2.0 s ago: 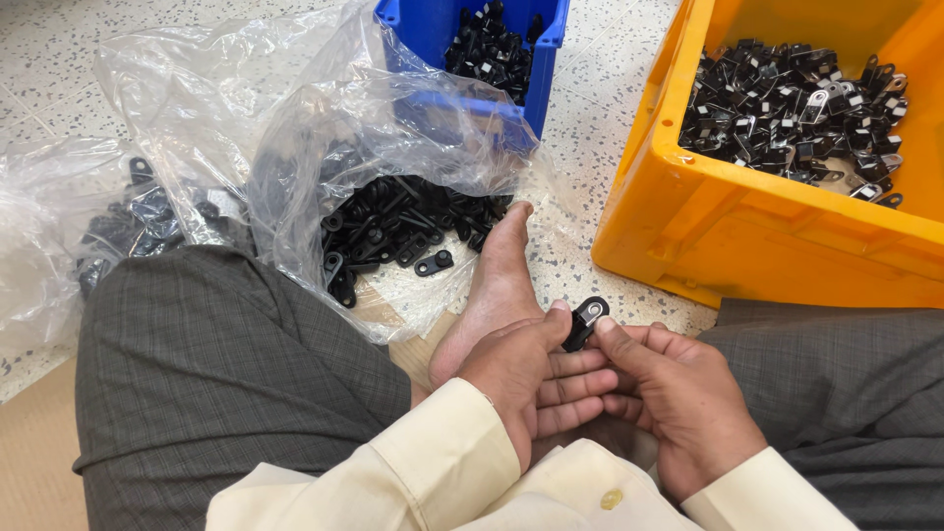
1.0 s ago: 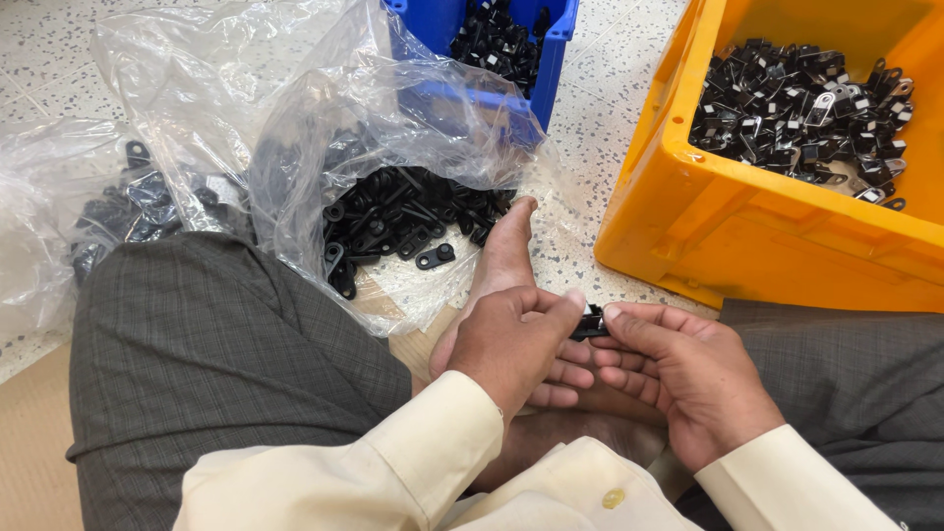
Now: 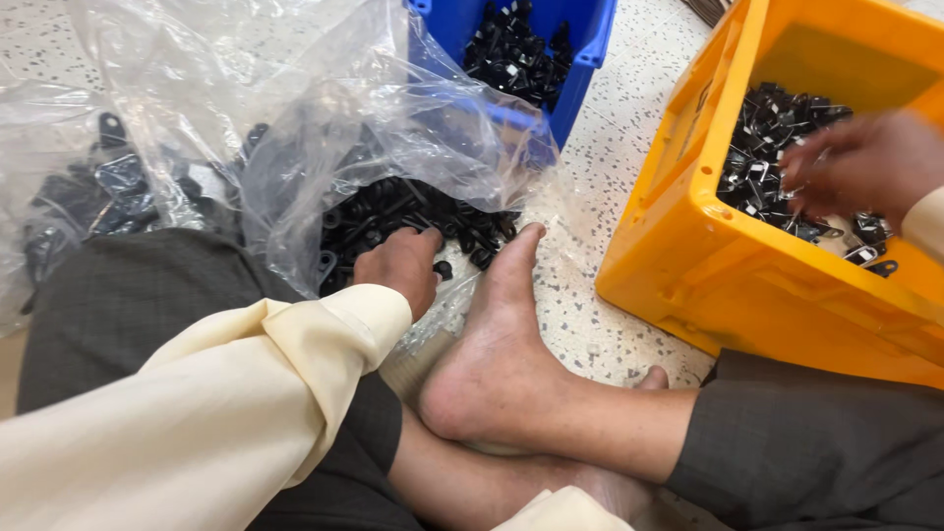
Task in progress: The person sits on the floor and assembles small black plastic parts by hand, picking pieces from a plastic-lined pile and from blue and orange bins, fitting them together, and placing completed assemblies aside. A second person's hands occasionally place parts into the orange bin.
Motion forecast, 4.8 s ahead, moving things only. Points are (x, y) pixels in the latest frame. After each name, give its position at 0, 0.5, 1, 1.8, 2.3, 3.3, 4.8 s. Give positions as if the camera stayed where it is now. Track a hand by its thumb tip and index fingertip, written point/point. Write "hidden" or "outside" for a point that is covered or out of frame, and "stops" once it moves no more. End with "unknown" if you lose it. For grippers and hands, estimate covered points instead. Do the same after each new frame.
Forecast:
black plastic cover: (441, 270) (443, 268) (435, 260) (480, 284) (517, 310) (600, 397) (612, 362)
metal bracket with black block: hidden hidden hidden hidden (800, 291) (625, 358) (597, 343)
left hand: (437, 276)/(437, 246) (418, 281)/(439, 261) (425, 276)/(421, 255) (487, 298)/(477, 278) (504, 300)/(505, 276) (567, 352)/(567, 350) (586, 361)/(593, 309)
right hand: (789, 142)/(789, 149) (526, 244)/(439, 275) (534, 241)/(431, 279) (544, 235)/(439, 292) (663, 248)/(677, 222) (626, 375)/(636, 345) (620, 354)/(613, 348)

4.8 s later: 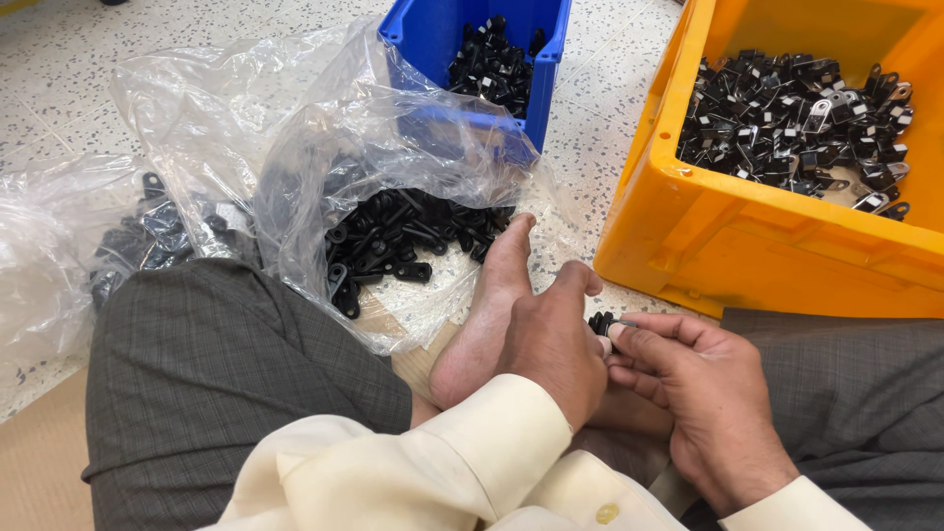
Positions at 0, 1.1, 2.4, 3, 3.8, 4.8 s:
black plastic cover: (597, 324) (603, 330) (582, 308) (565, 304) (582, 295) (604, 303)
metal bracket with black block: (608, 324) (604, 323) (577, 306) (562, 303) (591, 295) (604, 300)
left hand: (593, 339)/(593, 289) (604, 348)/(594, 304) (589, 324)/(571, 282) (578, 323)/(548, 289) (602, 296)/(595, 287) (587, 302)/(593, 307)
right hand: (631, 331)/(624, 328) (634, 325)/(627, 331) (614, 347)/(615, 333) (606, 343)/(600, 341) (636, 294)/(633, 292) (627, 303)/(614, 314)

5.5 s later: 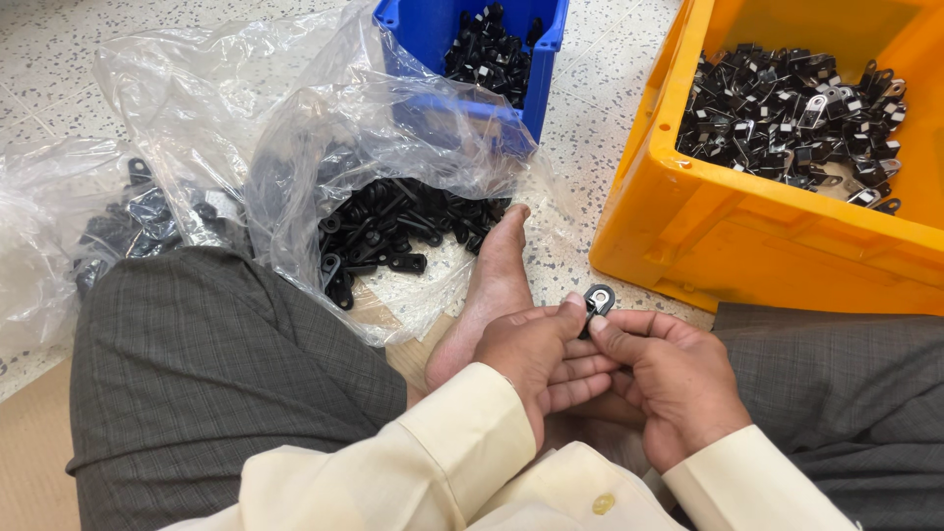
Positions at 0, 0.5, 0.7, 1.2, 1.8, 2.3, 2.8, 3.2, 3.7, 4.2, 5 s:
black plastic cover: (596, 308) (593, 317) (592, 314) (554, 248) hidden hidden hidden hidden hidden hidden hidden
metal bracket with black block: (597, 305) (599, 313) (594, 308) (556, 246) hidden hidden hidden hidden hidden hidden hidden
black plastic cover: (407, 263) (407, 263) (407, 263) (407, 263) (470, 278) (525, 292) (519, 297) (532, 322) (531, 327) (524, 336) (565, 354)
metal bracket with black block: hidden hidden hidden hidden hidden hidden hidden hidden (642, 344) (624, 369) (585, 339)
left hand: (578, 302)/(589, 317) (559, 292)/(577, 318) (593, 334)/(580, 308) (493, 339)/(499, 324) (425, 264)/(427, 249) (523, 293)/(523, 284) (515, 301)/(496, 297) (521, 312)/(518, 307) (512, 330)/(534, 303) (514, 321)/(519, 290) (546, 328)/(548, 342)
right hand: (605, 325)/(603, 324) (627, 317)/(614, 310) (628, 317)/(617, 318) (562, 207)/(559, 222) (724, 166)/(725, 163) (398, 355)/(401, 394) (401, 362)/(415, 385) (682, 151)/(654, 161) (633, 351)/(639, 326) (614, 375)/(624, 337) (581, 344)/(594, 321)

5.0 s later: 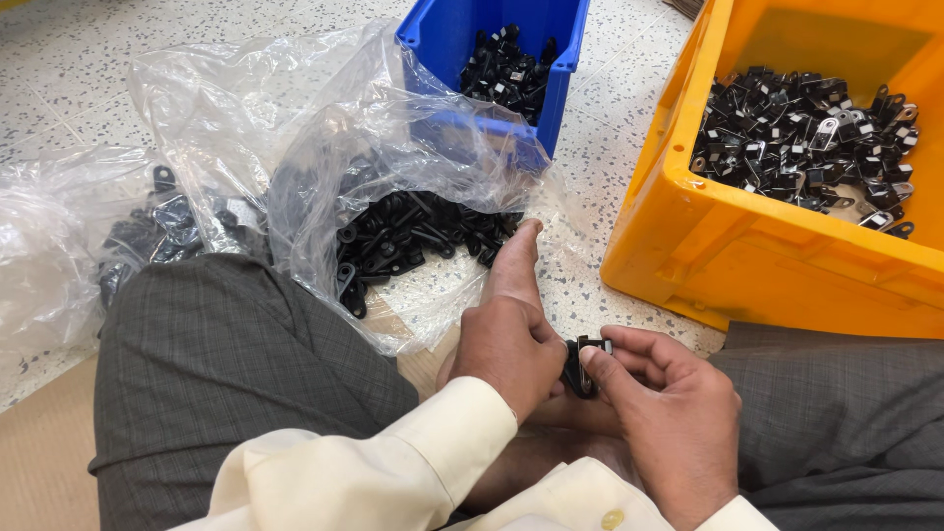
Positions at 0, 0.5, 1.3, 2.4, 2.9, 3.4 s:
black plastic cover: (575, 369) (576, 368) (575, 339) (591, 348) (581, 348) (578, 352)
left hand: (556, 343)/(557, 356) (560, 339)/(561, 333) (574, 357)/(563, 325) (600, 375)/(578, 328) (582, 371)/(566, 337) (573, 371)/(559, 337)
right hand: (591, 359)/(603, 336) (583, 375)/(591, 344) (606, 346)/(602, 342) (613, 349)/(601, 360) (609, 348)/(600, 358) (604, 344)/(595, 356)

